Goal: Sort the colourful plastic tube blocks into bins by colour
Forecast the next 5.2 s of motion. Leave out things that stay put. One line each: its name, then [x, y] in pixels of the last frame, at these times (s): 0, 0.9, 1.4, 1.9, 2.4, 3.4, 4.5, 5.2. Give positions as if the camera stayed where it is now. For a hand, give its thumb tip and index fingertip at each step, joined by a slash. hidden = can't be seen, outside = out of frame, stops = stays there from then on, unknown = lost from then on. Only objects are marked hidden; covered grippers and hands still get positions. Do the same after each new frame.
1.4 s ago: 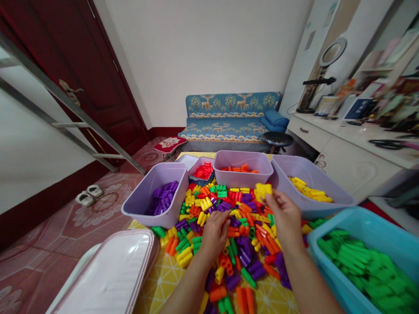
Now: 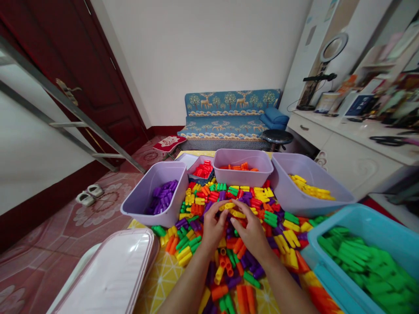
yellow tube block: [229, 208] [231, 209] [230, 210] [240, 209] [329, 213] hidden hidden hidden
left hand: [228, 210]/[229, 203] [230, 214]/[228, 204] [229, 213]/[231, 209] [228, 211]/[232, 207] [229, 213]/[234, 211] [234, 217]/[233, 205] [231, 216]/[232, 207] [229, 220]/[232, 201]
right hand: [235, 217]/[232, 201] [235, 216]/[235, 206] [236, 216]/[235, 208] [243, 210]/[242, 207] [262, 223]/[262, 212] [267, 224]/[277, 209] [346, 250]/[318, 208] [234, 215]/[231, 203]

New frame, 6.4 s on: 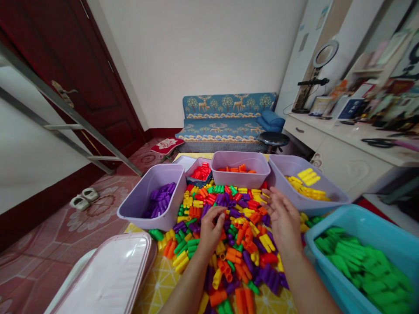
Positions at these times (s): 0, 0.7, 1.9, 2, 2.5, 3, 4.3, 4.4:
green tube block: hidden hidden [237, 213] [236, 215] [248, 210] hidden hidden hidden
left hand: [224, 213]/[228, 210] [212, 193]/[211, 184] [233, 223]/[242, 220] [232, 224]/[242, 223] [231, 226]/[237, 225] [231, 227]/[234, 209] [161, 186]/[176, 177] [175, 186]/[185, 178]
right hand: [274, 195]/[271, 189] [247, 216]/[243, 214] [247, 217]/[244, 210] [246, 218]/[244, 206] [253, 215]/[252, 210] [265, 210]/[260, 205] [248, 221]/[243, 217] [248, 222]/[243, 217]

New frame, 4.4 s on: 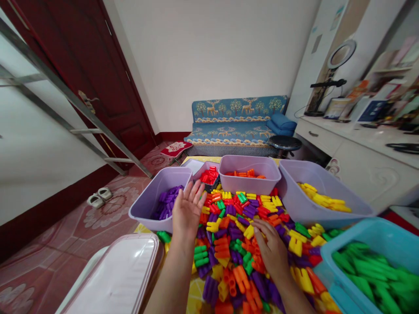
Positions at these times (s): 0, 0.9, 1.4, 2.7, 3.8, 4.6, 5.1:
green tube block: [221, 208] [229, 213] [242, 225] hidden hidden hidden hidden
purple tube block: hidden hidden hidden [240, 215] [180, 190] hidden hidden
orange tube block: hidden hidden hidden hidden hidden [225, 207] [246, 220]
left hand: [184, 189]/[193, 182] [230, 220]/[232, 211] [242, 229]/[247, 218] [237, 229]/[237, 208] [178, 192]/[187, 184] [225, 212]/[230, 202] [239, 222]/[246, 216]
right hand: [257, 230]/[252, 225] [257, 230]/[251, 225] [247, 227]/[242, 217] [245, 216]/[243, 208] [243, 225]/[240, 222] [243, 224]/[240, 222] [248, 224]/[247, 211]

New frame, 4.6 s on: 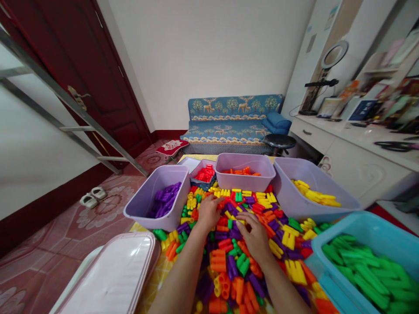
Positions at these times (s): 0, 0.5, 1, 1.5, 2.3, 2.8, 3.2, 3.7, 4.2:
orange tube block: [221, 204] [241, 216] [244, 211] [246, 170] hidden hidden hidden hidden hidden
yellow tube block: hidden hidden hidden hidden hidden [241, 222] [259, 210] [334, 217] hidden
purple tube block: hidden hidden hidden hidden hidden [232, 219] [227, 212] [228, 215] hidden
left hand: [220, 209]/[226, 199] [234, 219]/[241, 212] [232, 218]/[239, 212] [231, 218]/[238, 213] [228, 226]/[236, 208] [232, 225]/[238, 209] [232, 213]/[233, 209] [231, 220]/[233, 208] [236, 224]/[236, 206]
right hand: [239, 220]/[235, 218] [243, 220]/[242, 207] [246, 208]/[245, 206] [252, 207]/[257, 197] [251, 233]/[254, 228] [239, 226]/[235, 213] [253, 211]/[254, 206] [258, 207]/[260, 199] [245, 218]/[239, 210]

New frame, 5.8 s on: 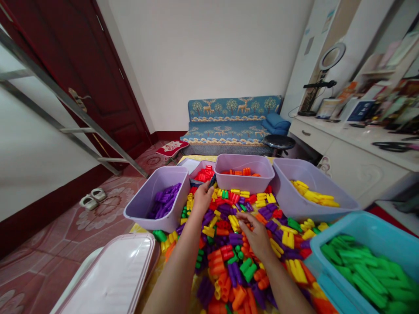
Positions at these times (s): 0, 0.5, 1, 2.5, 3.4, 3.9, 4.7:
green tube block: hidden hidden hidden [231, 212] [360, 229] hidden hidden
left hand: [214, 186]/[212, 181] [210, 216]/[202, 202] [216, 211]/[218, 201] [230, 220]/[236, 203] [234, 222]/[237, 215] [231, 232]/[233, 217] outside/[238, 284]
right hand: [240, 220]/[236, 214] [240, 220]/[237, 214] [240, 220]/[236, 215] [239, 221]/[240, 206] [356, 231]/[332, 218] [248, 266]/[250, 234] [250, 313]/[247, 270]

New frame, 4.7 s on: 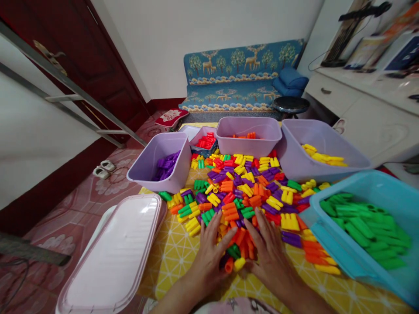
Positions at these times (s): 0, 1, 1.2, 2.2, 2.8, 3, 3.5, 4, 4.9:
orange tube block: hidden hidden hidden [247, 189] [234, 183] [233, 185] [233, 185] [237, 180] hidden
left hand: [230, 255]/[236, 230] [190, 207]/[179, 197] [188, 206]/[180, 199] [242, 192]/[242, 176] [218, 180]/[224, 175] stops
right hand: [246, 250]/[246, 221] [245, 195]/[250, 181] [245, 195]/[249, 181] [249, 197]/[250, 180] [234, 185]/[233, 178] [239, 180]/[238, 182] [231, 188]/[234, 179] [238, 183]/[237, 181] [237, 171]/[229, 158]

